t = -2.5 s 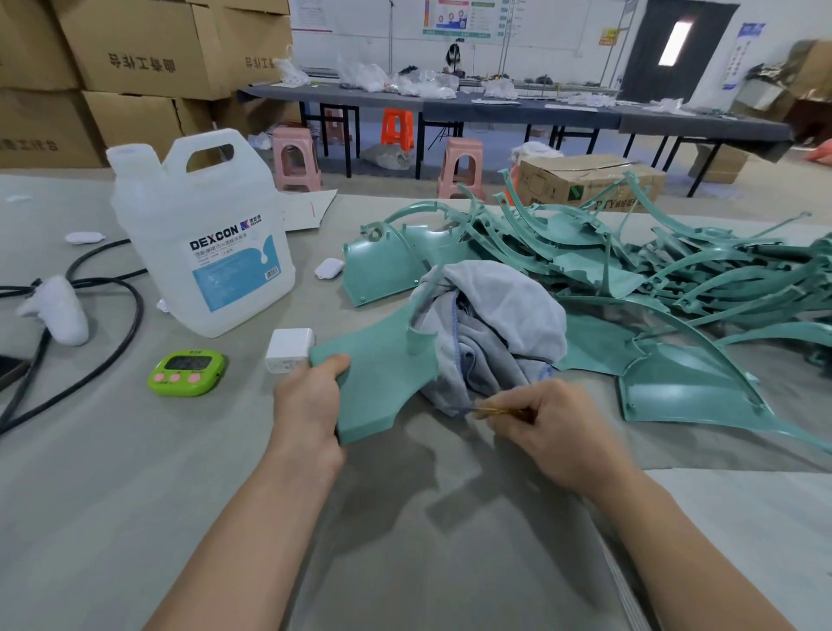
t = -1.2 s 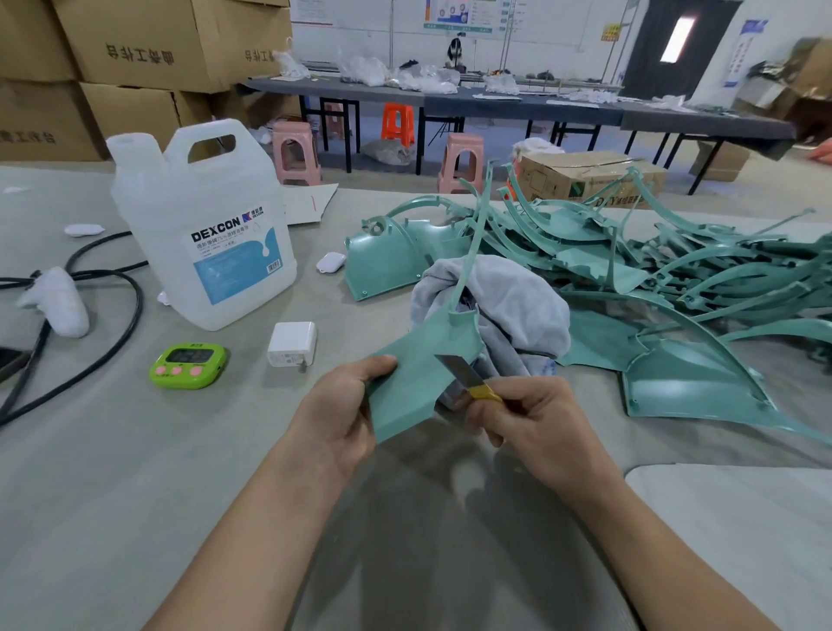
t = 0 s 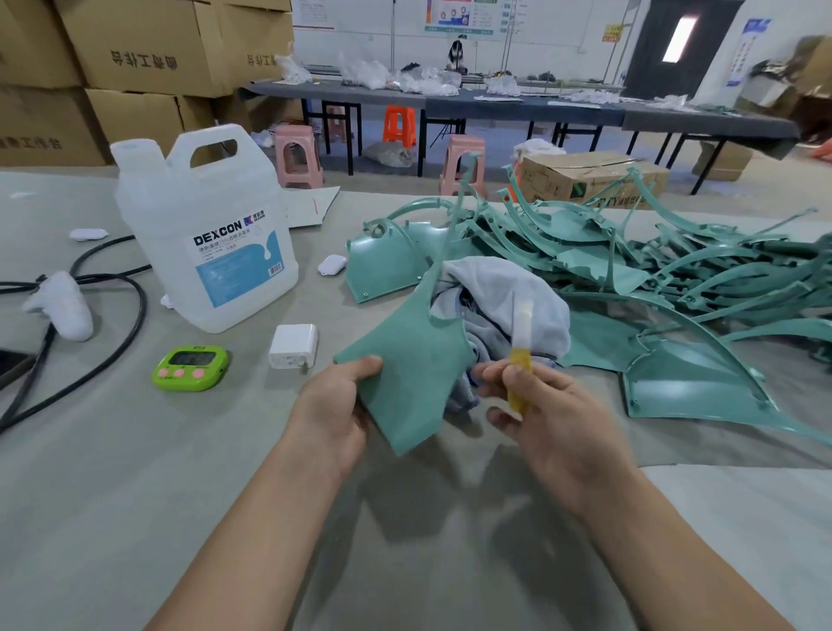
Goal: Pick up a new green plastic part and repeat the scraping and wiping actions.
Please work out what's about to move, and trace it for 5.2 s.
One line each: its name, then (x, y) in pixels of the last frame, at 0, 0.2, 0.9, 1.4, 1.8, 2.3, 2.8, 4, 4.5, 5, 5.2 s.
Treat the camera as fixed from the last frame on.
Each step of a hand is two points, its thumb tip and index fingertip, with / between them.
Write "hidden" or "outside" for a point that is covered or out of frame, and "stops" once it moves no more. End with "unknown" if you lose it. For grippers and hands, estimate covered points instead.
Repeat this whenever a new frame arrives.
green plastic part: (413, 364) (423, 367) (461, 414) (423, 365) (414, 368) (418, 372) (409, 374) (371, 440) (370, 399) (368, 362) (406, 380)
yellow utility knife: (520, 354) (495, 367) (531, 356) (508, 364) (511, 400) (519, 371) (603, 362) (653, 438) stops
gray cloth: (504, 319) (504, 319) (504, 319) (504, 319) (504, 319) (504, 319) (504, 319) (391, 350) (379, 404) (380, 482) (412, 496)
left hand: (385, 362)/(393, 344) (401, 360)/(409, 336) (427, 393)/(441, 387) (386, 369)/(399, 357) (381, 372)/(396, 362) (384, 374)/(399, 365) (373, 373)/(389, 363) (350, 354)/(373, 361) unknown
right hand: (502, 373)/(487, 379) (478, 382)/(462, 388) (508, 382)/(505, 391) (494, 383)/(483, 393) (495, 418)/(490, 425) (508, 394)/(502, 402) (591, 386)/(592, 403) (458, 368)/(424, 308) (413, 381)/(406, 348) (405, 444)/(410, 452) (423, 470)/(447, 460)

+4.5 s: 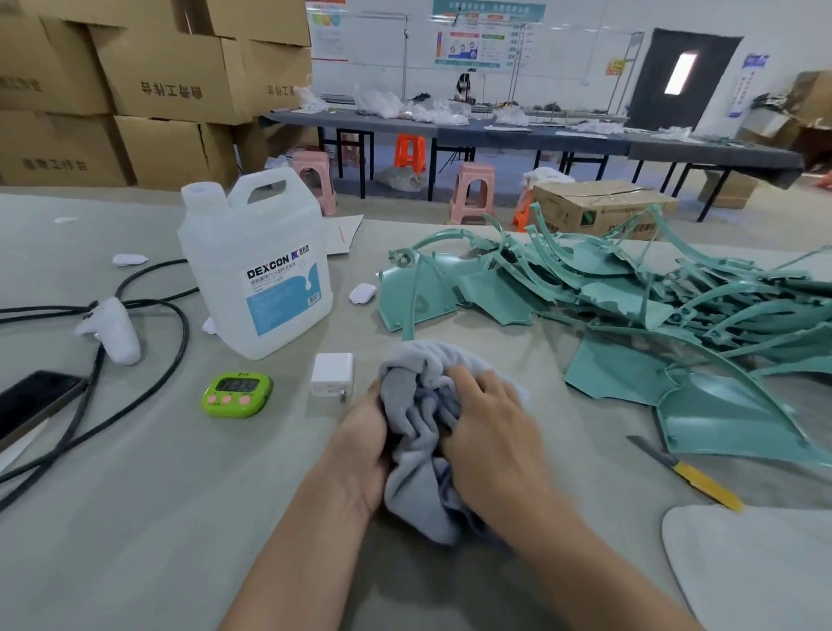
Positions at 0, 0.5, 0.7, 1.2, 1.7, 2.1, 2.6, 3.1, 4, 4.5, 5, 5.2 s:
green plastic part: (409, 428) (407, 392) (442, 409) (475, 516) (439, 483) (436, 432) (477, 386) (406, 371) (393, 367) (385, 364) (387, 375) (376, 365)
gray cloth: (429, 436) (441, 514) (478, 530) (437, 378) (511, 276) (579, 370) (579, 370) (540, 392) (429, 389) (438, 429) (499, 365) (512, 373)
right hand: (452, 411)/(445, 379) (452, 475)/(458, 484) (478, 503)/(500, 494) (453, 357)/(449, 358) (544, 250)/(541, 255) (460, 401)/(473, 359) (524, 377)/(499, 395) (554, 326)/(549, 331) (438, 337)/(440, 333) (459, 385)/(446, 383) (527, 319)/(541, 314) (554, 320)/(567, 321)

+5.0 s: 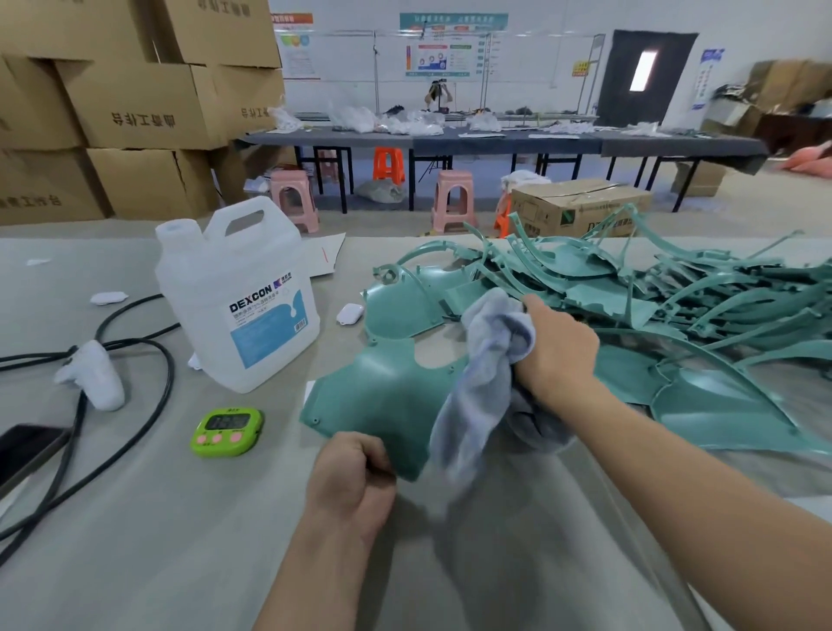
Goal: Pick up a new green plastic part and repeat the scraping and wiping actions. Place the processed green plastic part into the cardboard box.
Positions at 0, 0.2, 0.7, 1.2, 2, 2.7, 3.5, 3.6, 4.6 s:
green plastic part: (380, 401) (368, 391) (464, 404) (620, 483) hidden hidden hidden hidden hidden
gray cloth: (491, 377) (506, 384) (562, 395) (562, 395) (562, 395) (562, 395) (562, 395) (576, 398) (554, 382)
green plastic part: (624, 372) (624, 372) (624, 372) (624, 372) (624, 372) (624, 372) (624, 372) (624, 372) (520, 307)
left hand: (390, 462)/(404, 404) (373, 456)/(376, 391) (441, 440)/(456, 395) (569, 446)/(578, 431) unknown
right hand: (515, 330)/(529, 323) (541, 327)/(554, 328) (488, 372)/(457, 398) (645, 475)/(629, 470) unknown

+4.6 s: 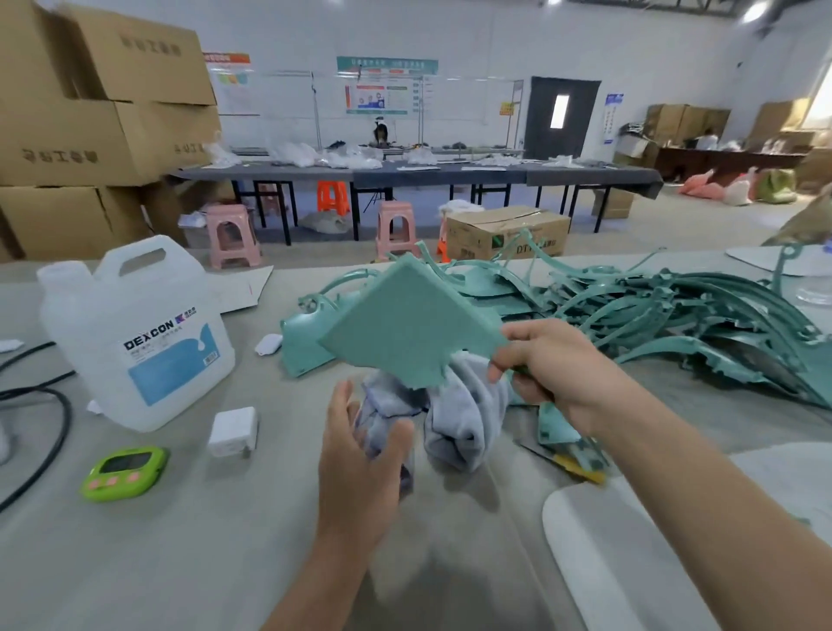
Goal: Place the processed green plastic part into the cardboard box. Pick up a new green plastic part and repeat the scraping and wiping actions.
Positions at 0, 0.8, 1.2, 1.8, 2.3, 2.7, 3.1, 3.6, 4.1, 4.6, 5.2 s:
yellow utility knife: (567, 463) (568, 463) (552, 466) (430, 401) (437, 400) (424, 423) (408, 447) (404, 468) (442, 410) (396, 494) (474, 386)
green plastic part: (410, 325) (371, 417) (370, 415) (362, 411) (367, 412) (356, 406) (347, 405) (351, 408) (367, 418) (301, 397) (278, 396)
left hand: (403, 422)/(355, 377) (339, 418)/(350, 427) (338, 417)/(348, 423) (332, 421)/(344, 425) (336, 420)/(350, 426) (329, 420)/(343, 421) (324, 417)/(340, 417) (326, 417)/(339, 420) (338, 424)/(350, 429) (280, 412)/(282, 410) (312, 430)/(299, 401)
right hand: (499, 369)/(496, 358) (579, 482)/(587, 479) (588, 476)/(586, 475) (432, 410)/(421, 418) (438, 409)/(425, 414) (430, 433)/(416, 433) (417, 459)/(404, 454) (419, 470)/(396, 467) (448, 427)/(442, 431) (404, 492)/(377, 483) (468, 413)/(453, 412)

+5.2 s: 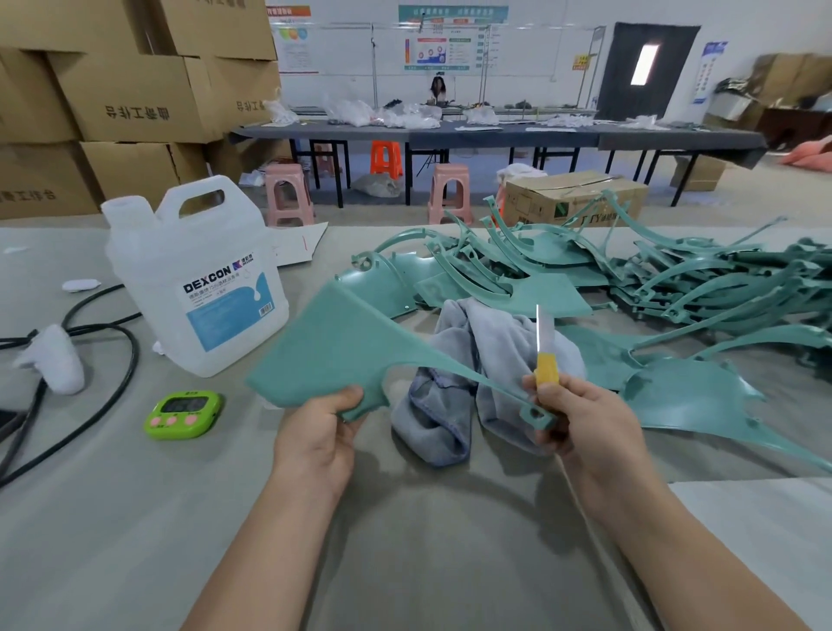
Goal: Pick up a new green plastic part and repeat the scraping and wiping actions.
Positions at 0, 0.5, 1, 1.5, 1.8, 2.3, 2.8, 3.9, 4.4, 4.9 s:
yellow utility knife: (545, 363) (496, 377) (505, 394) (483, 379) (510, 373) (528, 363) (529, 376) (454, 422) (454, 405) (457, 416)
green plastic part: (331, 354) (325, 355) (299, 362) (282, 358) (279, 359) (319, 349) (358, 369) (366, 370) (379, 354) (373, 362)
left hand: (363, 393)/(351, 361) (368, 381)/(346, 352) (347, 381)/(328, 354) (331, 372)/(312, 345) (330, 372)/(316, 347) (340, 368)/(327, 354) (387, 381)/(377, 357) (393, 383)/(384, 367) (382, 374)/(375, 357) (374, 378)/(368, 361)
right hand: (537, 392)/(520, 389) (492, 399)/(484, 415) (507, 418)/(505, 450) (485, 398)/(491, 435) (506, 394)/(509, 426) (527, 381)/(529, 415) (525, 389)/(538, 417) (447, 423)/(465, 444) (464, 427)/(475, 450) (468, 423)/(476, 437)

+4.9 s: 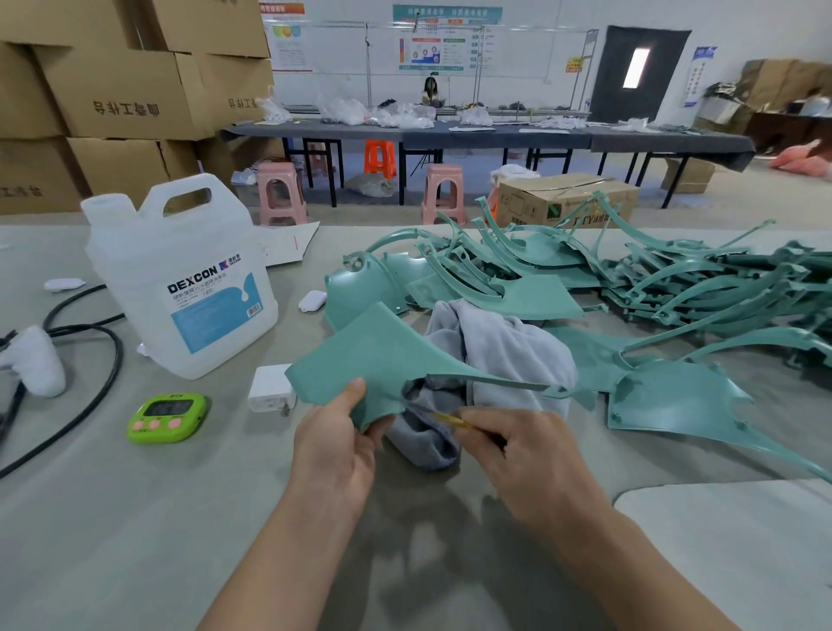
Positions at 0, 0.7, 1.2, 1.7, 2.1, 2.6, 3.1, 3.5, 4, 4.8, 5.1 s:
yellow utility knife: (449, 418) (465, 415) (539, 342) (539, 352) (502, 407) (501, 407) (485, 392) (462, 418) (488, 392) (480, 388) (499, 385)
green plastic part: (364, 363) (365, 360) (460, 367) (421, 410) (399, 405) (387, 403) (407, 384) (387, 379) (399, 386) (415, 374) (446, 407)
left hand: (365, 379)/(359, 362) (363, 378)/(358, 359) (417, 394)/(432, 365) (397, 390)/(406, 394) (371, 384)/(380, 388) (363, 385)/(369, 382) (381, 380)/(387, 369) (368, 375)/(380, 368) (381, 379)/(396, 371) (398, 382)/(406, 370) (400, 388)/(420, 389)
right hand: (459, 425)/(468, 439) (465, 423)/(454, 417) (518, 367)/(502, 369) (530, 372)/(517, 380) (502, 413)/(492, 399) (503, 417)/(492, 401) (486, 414)/(481, 419) (473, 435)/(454, 431) (494, 413)/(489, 424) (472, 415)/(456, 426) (494, 407)/(491, 424)

